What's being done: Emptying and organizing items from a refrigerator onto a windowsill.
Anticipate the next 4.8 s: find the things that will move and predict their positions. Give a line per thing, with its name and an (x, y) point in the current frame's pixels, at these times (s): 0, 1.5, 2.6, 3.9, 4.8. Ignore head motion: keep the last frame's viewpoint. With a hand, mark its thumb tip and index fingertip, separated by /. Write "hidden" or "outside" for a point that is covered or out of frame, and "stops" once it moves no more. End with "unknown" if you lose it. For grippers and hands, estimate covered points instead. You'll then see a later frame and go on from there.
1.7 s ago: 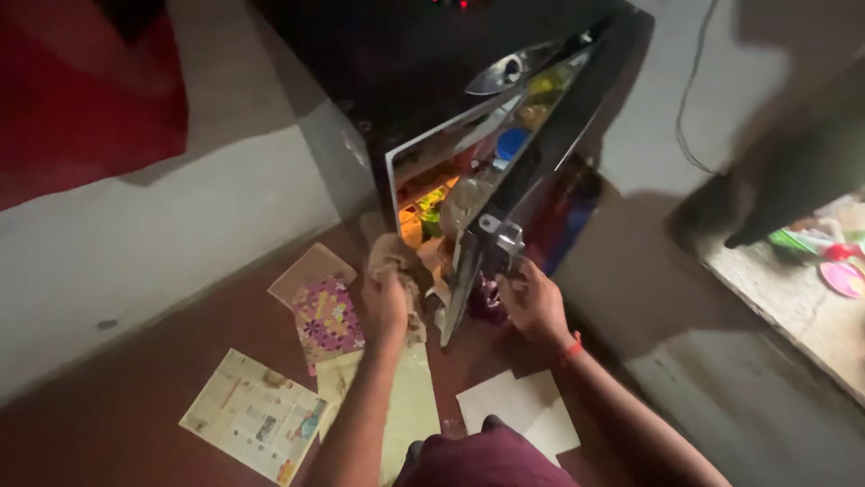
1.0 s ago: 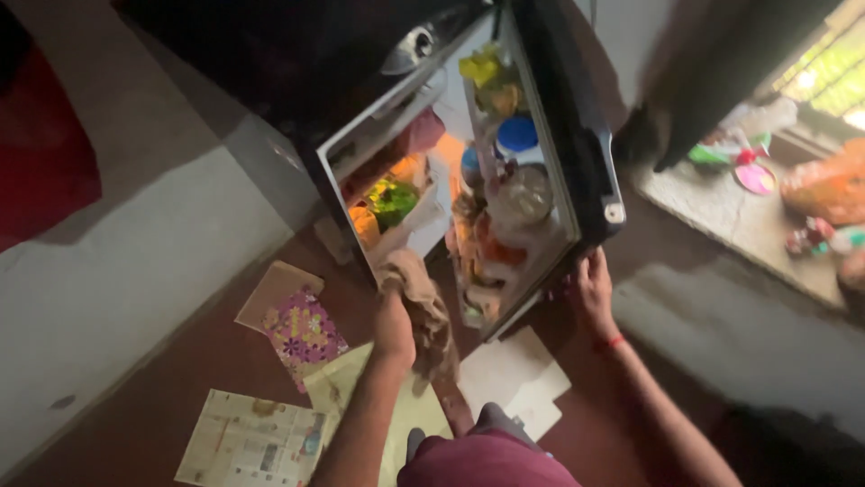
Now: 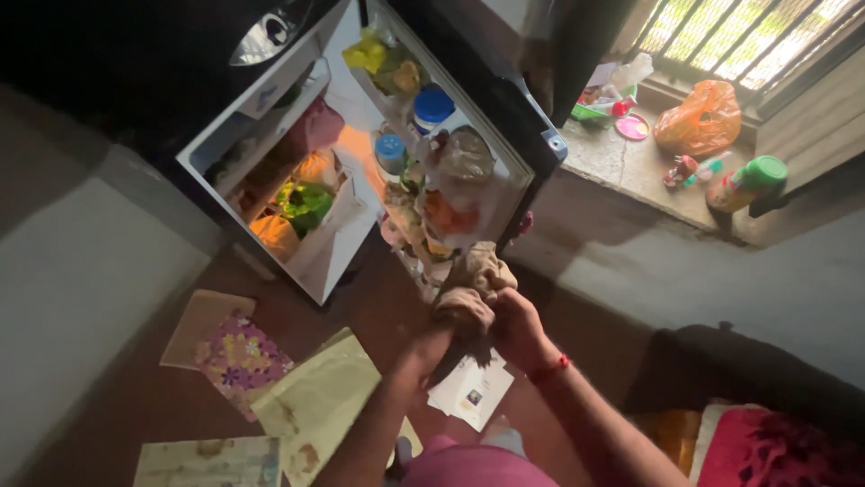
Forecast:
beige cloth: (473, 287) (119, 76) stops
small knotted clear bag of spices: (465, 156) (465, 156) (457, 156) (487, 224) (574, 267)
left hand: (439, 290)/(452, 296) (359, 143)/(353, 131) (443, 160)/(440, 154) (438, 135)/(439, 128) (658, 166)/(653, 145)
right hand: (493, 298)/(471, 286) (489, 189)/(480, 177) (484, 235)/(477, 223) (514, 201)/(476, 199) (587, 247)/(552, 246)

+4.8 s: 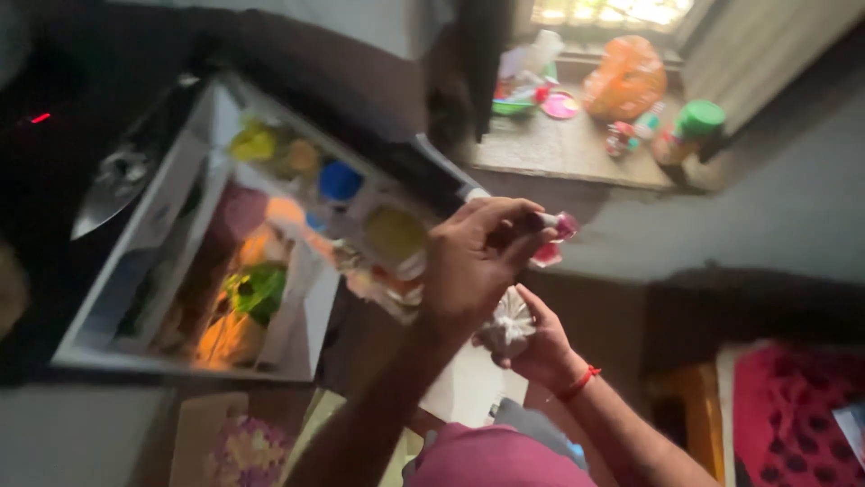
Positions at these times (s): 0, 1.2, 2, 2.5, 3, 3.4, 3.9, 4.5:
small knotted clear bag of spices: (508, 322) (573, 148) stops
tiny red bottles: (551, 237) (541, 133) (538, 146) (543, 140) stops
left hand: (540, 230)/(530, 205) (540, 143)/(534, 138) (538, 157)/(528, 151) (542, 169)/(514, 136) (571, 335)/(562, 302) (465, 368)/(468, 368) (395, 252)/(372, 238) (357, 231)/(348, 226)
right hand: (520, 286)/(484, 297) (580, 245)/(575, 246) (574, 233)/(570, 229) (576, 235)/(572, 231) (540, 265)/(535, 257) (483, 365)/(477, 363) (415, 378)/(412, 372) (447, 364)/(440, 358)

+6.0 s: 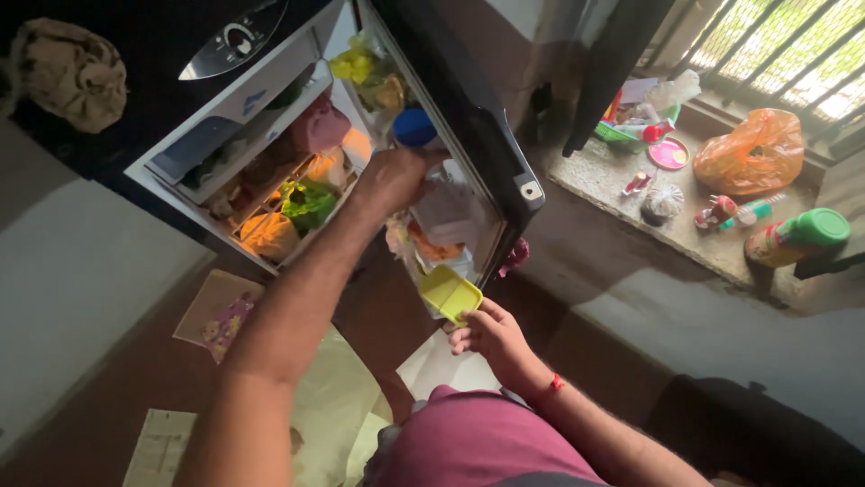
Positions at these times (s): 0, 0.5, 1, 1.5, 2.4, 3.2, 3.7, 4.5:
small yellow box: (450, 294) (448, 303) (454, 303) (462, 303) (467, 323) (464, 326) (446, 297) (527, 364)
white printed packet: hidden hidden (418, 155) (436, 255) (461, 286) (459, 288) (439, 256) (503, 341)
second white packet: hidden hidden hidden hidden hidden (427, 179) (416, 267) (485, 355)
left hand: (431, 186)/(450, 153) (431, 180)/(434, 170) (407, 143)/(407, 135) (413, 268)/(410, 266) (435, 215)/(462, 201) (429, 211)/(429, 184) (418, 243)/(426, 265) (491, 327)/(507, 333)
right hand: (469, 313)/(457, 307) (466, 322)/(455, 314) (470, 322)/(459, 312) (488, 299)/(462, 285) (491, 315)/(470, 313) (489, 317)/(467, 311) (471, 284)/(452, 286) (536, 349)/(520, 340)

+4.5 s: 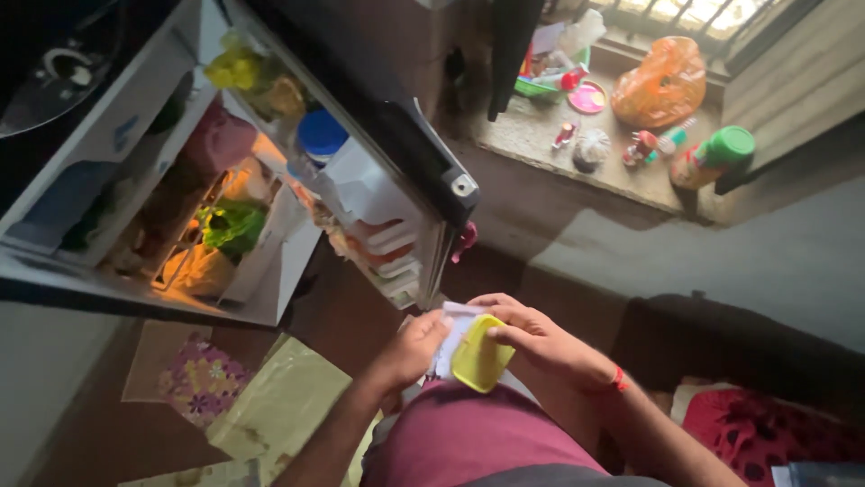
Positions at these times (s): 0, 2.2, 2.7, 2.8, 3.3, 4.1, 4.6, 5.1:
small yellow box: (482, 352) (502, 227) (505, 182) (499, 154) (512, 131) stops
white printed packet: (457, 331) (492, 242) (489, 195) (482, 165) (496, 141) stops
right hand: (490, 331)/(473, 326) (499, 235)/(494, 233) (501, 193)/(499, 185) (496, 162)/(498, 160) (495, 166)/(506, 155) (342, 332)/(330, 319) (384, 345)/(376, 335) (356, 310)/(345, 302)

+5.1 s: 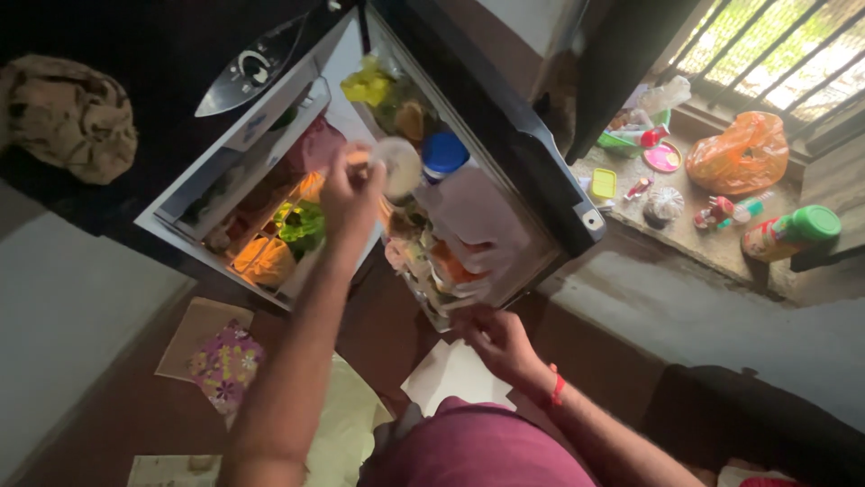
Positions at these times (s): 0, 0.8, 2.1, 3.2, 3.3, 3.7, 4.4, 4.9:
small round white-lidded container: (395, 166) (475, 276) hidden (729, 266) (730, 262) (724, 243) (709, 197) (712, 197)
white jar with blue lid: (443, 156) (445, 157) (482, 305) (698, 289) (700, 286) (702, 256) (688, 212) (688, 212)
left hand: (381, 166)/(371, 147) (450, 171)/(450, 127) (489, 340)/(471, 287) (688, 299)/(696, 256) (669, 286)/(697, 252) (678, 292)/(707, 244) (611, 353)/(610, 328) (564, 376)/(563, 362)
right hand: (460, 331)/(450, 321) (477, 276)/(470, 261) (482, 329)/(462, 320) (661, 305)/(702, 271) (662, 294)/(707, 264) (670, 264)/(716, 244) (667, 218)/(712, 195) (634, 263)/(673, 240)

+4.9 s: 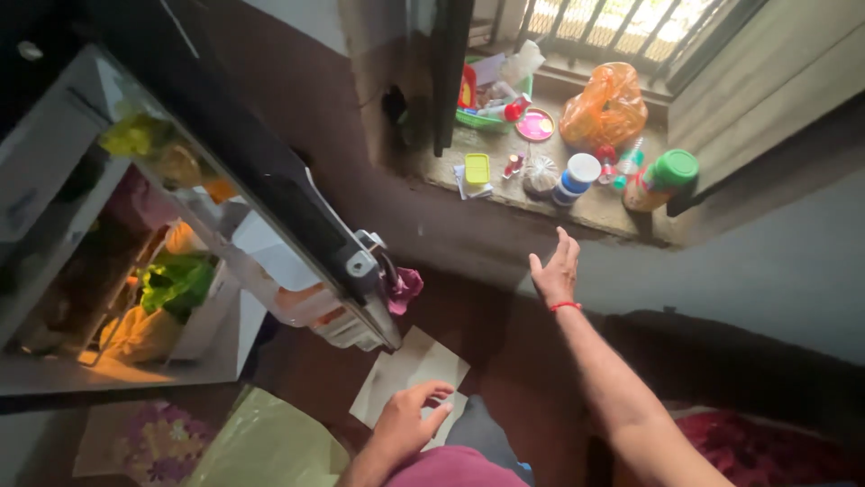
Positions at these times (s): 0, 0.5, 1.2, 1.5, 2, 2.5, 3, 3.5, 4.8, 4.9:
orange and white sachet: (219, 191) (219, 191) (219, 191) (221, 189) (135, 225) (101, 311) (84, 314) (83, 311) (123, 336) (105, 347)
small silver and red sachet: hidden hidden hidden hidden hidden hidden (184, 204) (188, 276) (223, 291) (217, 294)
clear bag of green and tan food: (177, 162) (177, 162) (177, 162) (177, 162) (177, 162) (177, 162) (177, 162) (177, 162) (134, 228) (148, 248)
left hand: (450, 407)/(451, 390) (315, 361)/(318, 353) (259, 190)/(257, 178) (247, 185)/(244, 180) (163, 207)/(176, 197) (137, 298)/(146, 281) (135, 305)/(141, 286) (164, 254)/(155, 233) (115, 232)/(114, 219) (130, 251)/(128, 238)
right hand: (531, 256)/(562, 226) (361, 409)/(367, 398) (300, 422)/(301, 406) (317, 423)/(317, 410) (234, 242)/(236, 241) (288, 203)/(297, 194) (189, 208)/(204, 205) (187, 278)/(192, 251) (228, 291)/(217, 282) (223, 298)/(210, 286)

